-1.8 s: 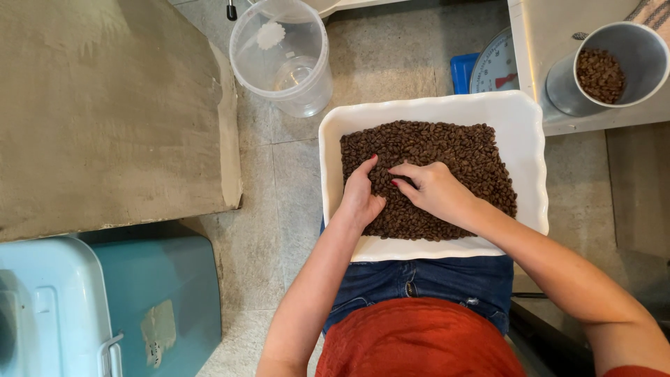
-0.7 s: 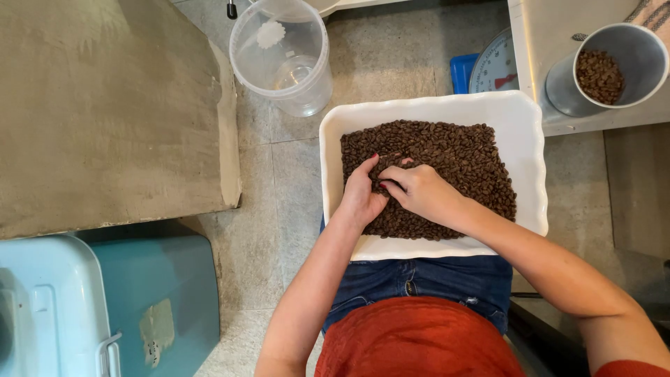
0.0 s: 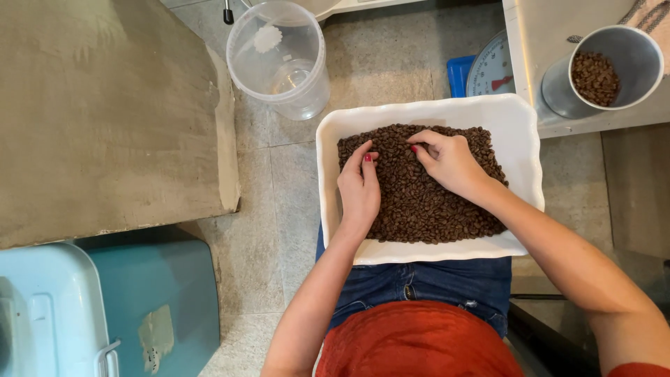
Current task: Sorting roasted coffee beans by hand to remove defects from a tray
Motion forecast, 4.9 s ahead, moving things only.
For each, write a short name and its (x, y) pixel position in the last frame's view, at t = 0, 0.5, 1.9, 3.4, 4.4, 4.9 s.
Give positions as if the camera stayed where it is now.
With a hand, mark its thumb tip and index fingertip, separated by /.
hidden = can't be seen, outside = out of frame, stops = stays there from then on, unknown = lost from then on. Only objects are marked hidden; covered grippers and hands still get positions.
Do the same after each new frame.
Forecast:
left hand: (363, 157)/(369, 142) (356, 156)/(358, 141) (364, 150)/(367, 141) (325, 166)/(325, 161) (326, 173)/(337, 170) (322, 166)/(333, 171)
right hand: (421, 148)/(411, 145) (427, 138)/(420, 144) (433, 145)/(423, 154) (379, 161)/(367, 155) (380, 175)/(371, 171) (365, 175)/(359, 176)

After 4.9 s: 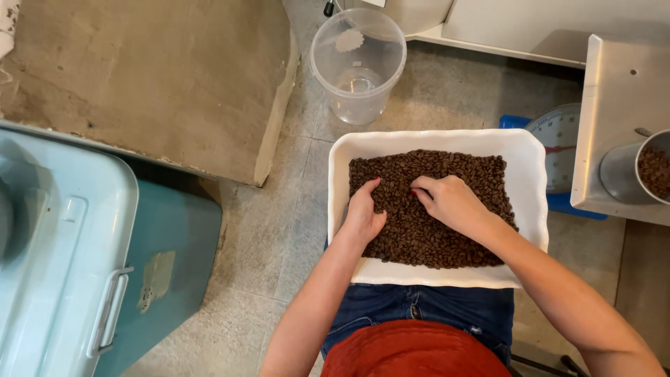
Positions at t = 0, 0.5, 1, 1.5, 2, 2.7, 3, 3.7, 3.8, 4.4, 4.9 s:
left hand: (386, 167)/(387, 176) (381, 175)/(386, 177) (379, 177)/(389, 177) (380, 177)/(393, 174) (380, 177)/(393, 174) (386, 176)/(399, 172) (384, 177)/(404, 173) (383, 178)/(404, 172) (382, 177)/(404, 171) (383, 179)/(403, 172) (380, 184)/(387, 180)
right hand: (419, 189)/(412, 188) (444, 178)/(436, 191) (429, 190)/(418, 189) (407, 193)/(405, 195) (400, 213)/(393, 213) (412, 195)/(401, 204) (402, 207)/(393, 203) (418, 199)/(411, 208) (419, 197)/(408, 207) (402, 199)/(398, 198) (444, 203)/(430, 203)

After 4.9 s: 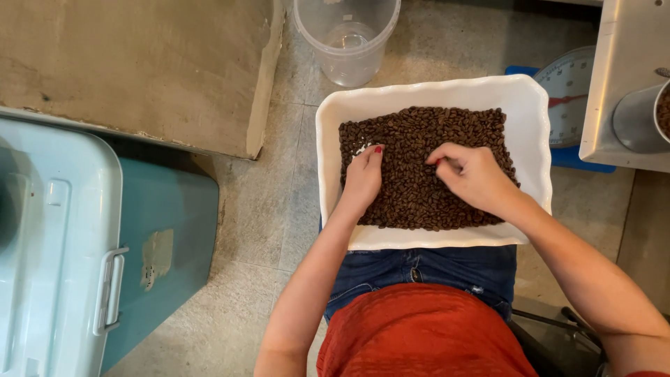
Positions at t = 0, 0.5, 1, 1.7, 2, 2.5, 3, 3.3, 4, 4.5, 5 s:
left hand: (375, 148)/(383, 144) (382, 153)/(389, 146) (380, 150)/(381, 149) (388, 142)/(391, 138) (386, 147)/(389, 143) (406, 154)/(425, 151) (433, 143)/(448, 140) (429, 146)/(433, 140) (421, 143)/(424, 140) (410, 135)/(418, 135) (413, 134)/(416, 133)
right hand: (444, 165)/(429, 165) (417, 169)/(410, 166) (434, 158)/(430, 169) (412, 160)/(401, 156) (412, 156)/(408, 157) (569, 110)/(587, 134) (662, 103)/(639, 119) (595, 128)/(577, 112) (488, 150)/(484, 147) (517, 138)/(511, 132) (581, 123)/(580, 105)

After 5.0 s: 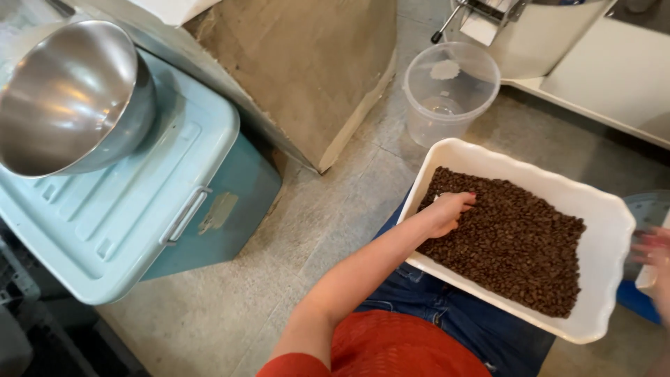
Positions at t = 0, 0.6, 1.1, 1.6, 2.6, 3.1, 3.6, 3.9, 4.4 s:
right hand: (643, 240)/(646, 223) (502, 231)/(498, 198) (493, 215)/(485, 207) (472, 214)/(471, 210) (474, 217)/(467, 207) (479, 215)/(471, 210) (519, 195)/(507, 200) (502, 197)/(497, 194) (511, 199)/(497, 201)

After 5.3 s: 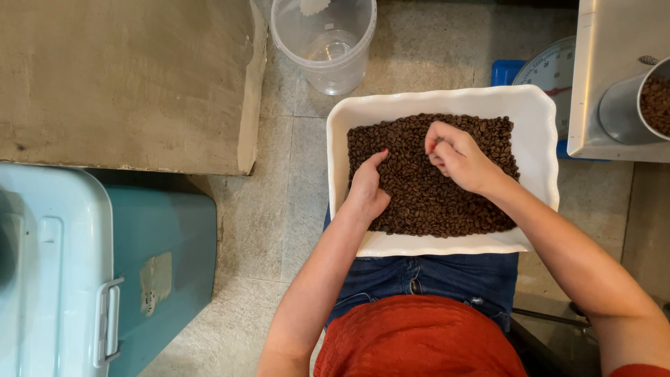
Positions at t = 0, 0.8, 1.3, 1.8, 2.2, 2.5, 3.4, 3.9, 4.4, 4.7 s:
left hand: (389, 149)/(395, 155) (388, 151)/(398, 154) (388, 144)/(406, 145) (390, 145)/(409, 142) (390, 147)/(409, 145) (392, 144)/(405, 146) (384, 144)/(412, 136) stops
right hand: (435, 147)/(425, 153) (404, 155)/(396, 153) (419, 158)/(406, 160) (402, 162)/(392, 162) (421, 152)/(408, 159) (399, 159)/(388, 156) (395, 172)/(387, 168) (433, 157)/(422, 169) (418, 165)/(406, 165) (400, 178)/(392, 173)

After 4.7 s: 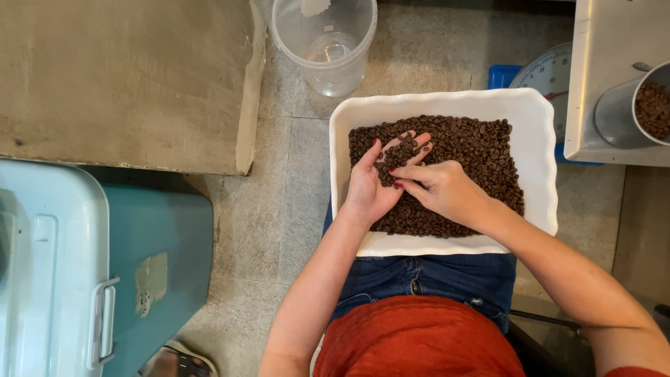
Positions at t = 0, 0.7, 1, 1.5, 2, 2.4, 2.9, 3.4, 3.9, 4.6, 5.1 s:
handful of roasted coffee beans: (396, 159) (396, 164) (390, 173) (397, 166) (391, 171) (389, 161) hidden hidden hidden hidden hidden
left hand: (380, 141)/(414, 132) (382, 141)/(413, 134) (383, 140)/(416, 136) (384, 141)/(416, 136) (383, 140)/(418, 136) (373, 140)/(401, 130) (389, 164)/(388, 169) (391, 169)/(392, 173) (397, 167)/(385, 176) (402, 159)/(388, 169) (406, 156)/(391, 162)
right hand: (401, 178)/(393, 173) (426, 158)/(414, 170) (397, 163)/(388, 160) (417, 139)/(413, 149) (397, 162)/(388, 160) (424, 156)/(417, 161) (418, 217)/(410, 212) (421, 202)/(414, 203) (456, 171)/(449, 181) (456, 169)/(444, 165) (430, 185)/(420, 181)

